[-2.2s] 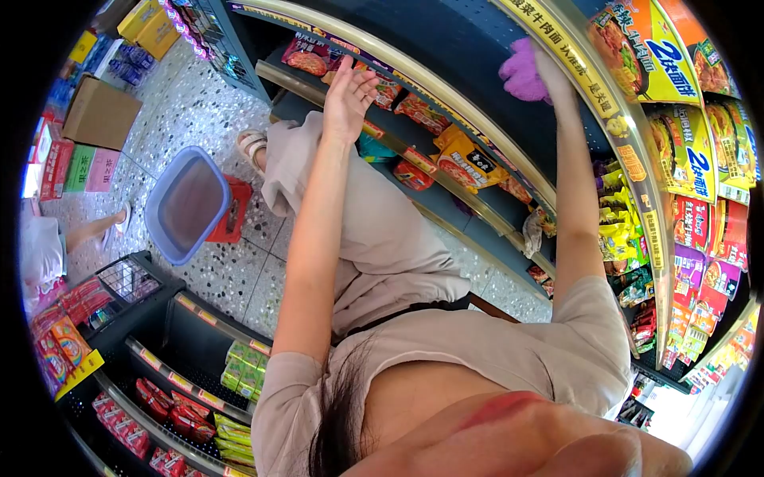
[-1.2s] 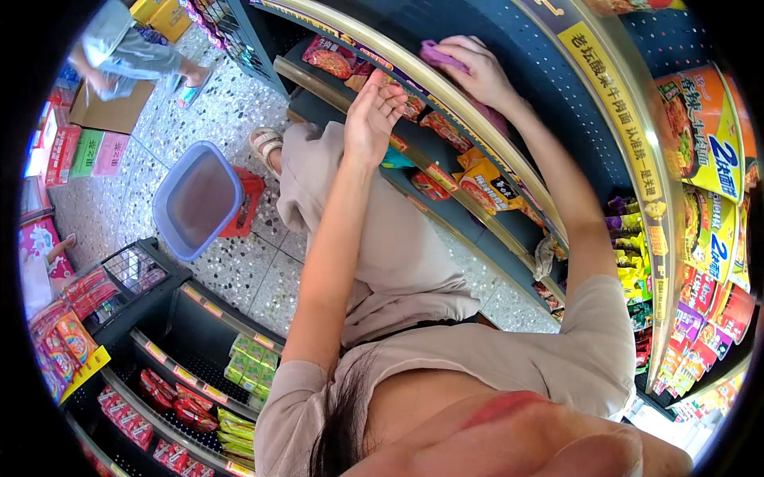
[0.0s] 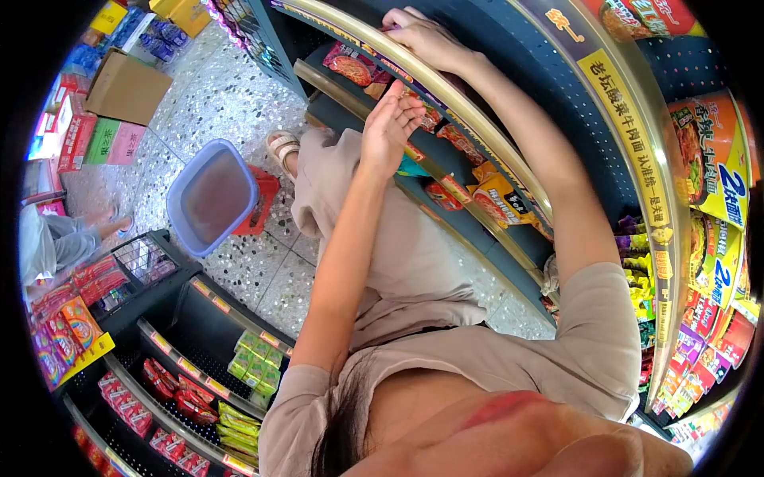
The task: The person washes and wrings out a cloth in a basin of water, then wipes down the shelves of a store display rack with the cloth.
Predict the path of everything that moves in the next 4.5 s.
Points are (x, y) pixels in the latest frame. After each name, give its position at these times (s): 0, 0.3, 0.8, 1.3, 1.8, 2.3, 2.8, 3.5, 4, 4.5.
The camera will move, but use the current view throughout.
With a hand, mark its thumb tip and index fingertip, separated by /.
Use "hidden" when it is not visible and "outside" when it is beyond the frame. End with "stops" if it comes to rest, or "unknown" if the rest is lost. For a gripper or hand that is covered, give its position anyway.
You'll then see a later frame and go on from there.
purple cleaning cloth: (394, 32) (419, 47) (422, 47) (393, 23) (411, 32) (449, 60) (444, 57) (436, 51) (465, 69) (465, 68)
right hand: (392, 45)/(382, 37) (416, 61)/(406, 53) (425, 64)/(414, 55) (397, 25)/(389, 24) (421, 41)/(403, 32) (448, 59)/(431, 50) (416, 26)/(404, 22) (416, 11)/(412, 10) (462, 52)/(440, 41) (454, 42)/(437, 30)

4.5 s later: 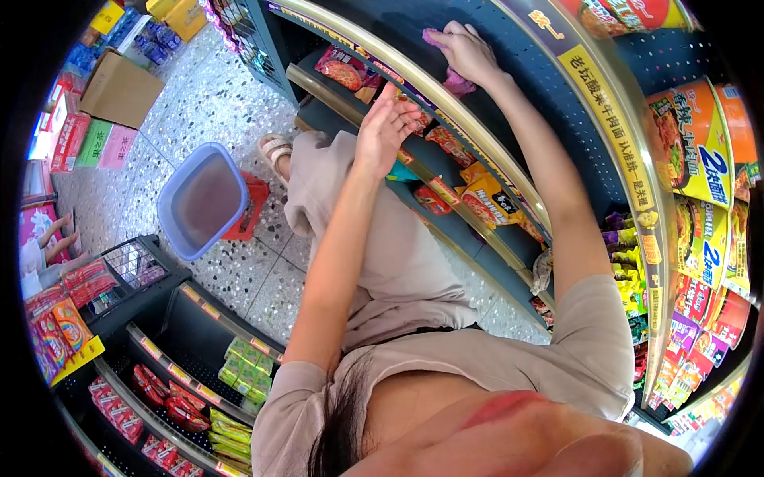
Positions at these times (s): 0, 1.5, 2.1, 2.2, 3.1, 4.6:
purple cleaning cloth: (454, 72) (462, 69) (456, 61) (453, 55) (445, 42) (450, 37)
right hand: (443, 46)/(427, 35) (465, 49)/(448, 38) (446, 27)/(430, 20) (437, 19)/(426, 15) (437, 10)/(430, 4) (436, 0)/(437, 0)

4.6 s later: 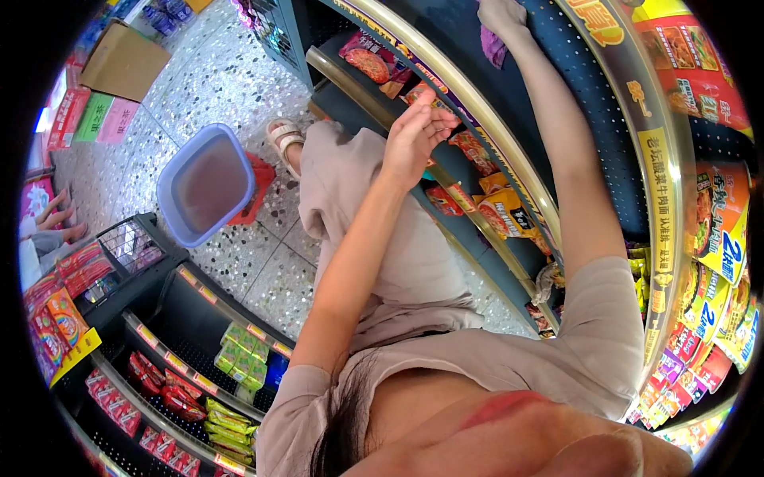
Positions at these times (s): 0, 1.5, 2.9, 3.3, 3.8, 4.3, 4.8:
purple cleaning cloth: (492, 43) (506, 93) (523, 104) (521, 98) (482, 55) (556, 65) (449, 44)
right hand: (484, 2)/(484, 1) (509, 75)/(497, 59) (527, 98)/(525, 80) (526, 115)/(521, 81) (485, 59)/(489, 40) (581, 66)/(581, 58) (444, 47)/(445, 29)

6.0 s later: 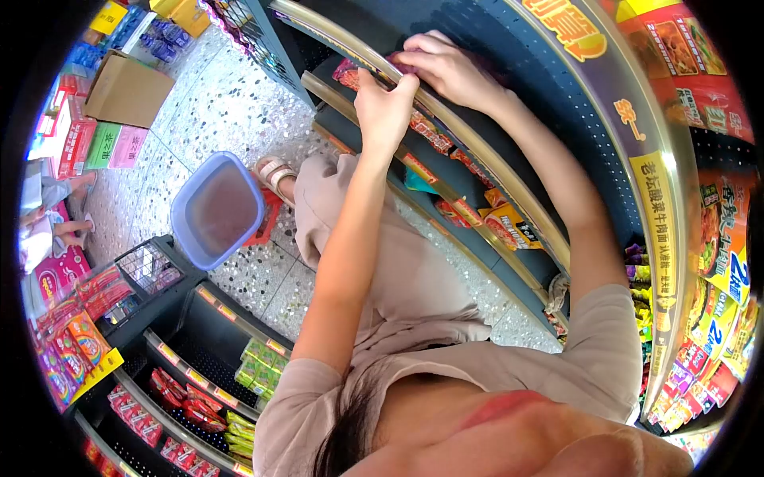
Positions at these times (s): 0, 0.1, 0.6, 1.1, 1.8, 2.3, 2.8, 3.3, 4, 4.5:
purple cleaning cloth: (412, 62) (398, 55) (385, 46) (417, 60) (375, 33) (419, 63) (410, 51) (383, 25) (442, 63) (427, 39)
left hand: (409, 76)/(389, 72) (408, 76)/(390, 73) (404, 77)/(393, 71) (407, 75)/(393, 73) (405, 74)/(391, 72) (410, 73)/(388, 71) (416, 70)/(385, 66) (395, 69)/(392, 66) (385, 79)/(408, 83) (387, 78)/(408, 79)
right hand: (415, 69)/(399, 57) (404, 58)/(388, 49) (394, 51)/(379, 43) (421, 76)/(405, 66) (360, 40)/(349, 36) (428, 74)/(410, 64) (416, 55)/(400, 46) (392, 24)/(379, 21) (450, 69)/(433, 56) (427, 37)/(410, 28)

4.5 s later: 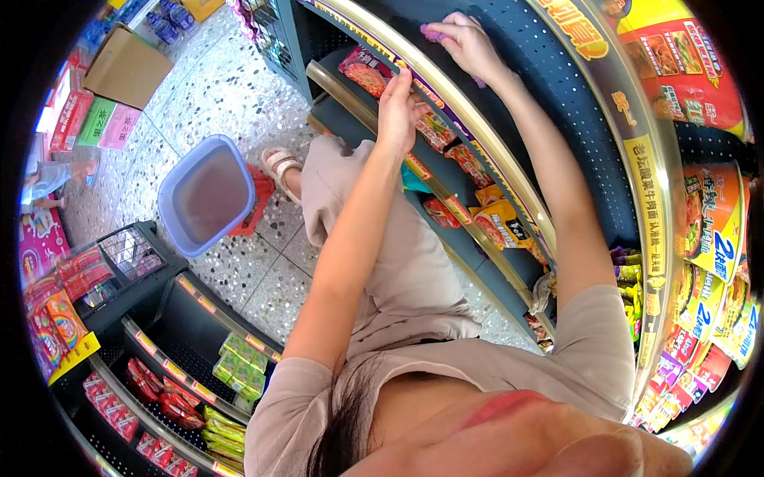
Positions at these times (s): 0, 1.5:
purple cleaning cloth: (442, 39) (460, 47)
right hand: (442, 37)/(428, 27) (460, 45)/(447, 33)

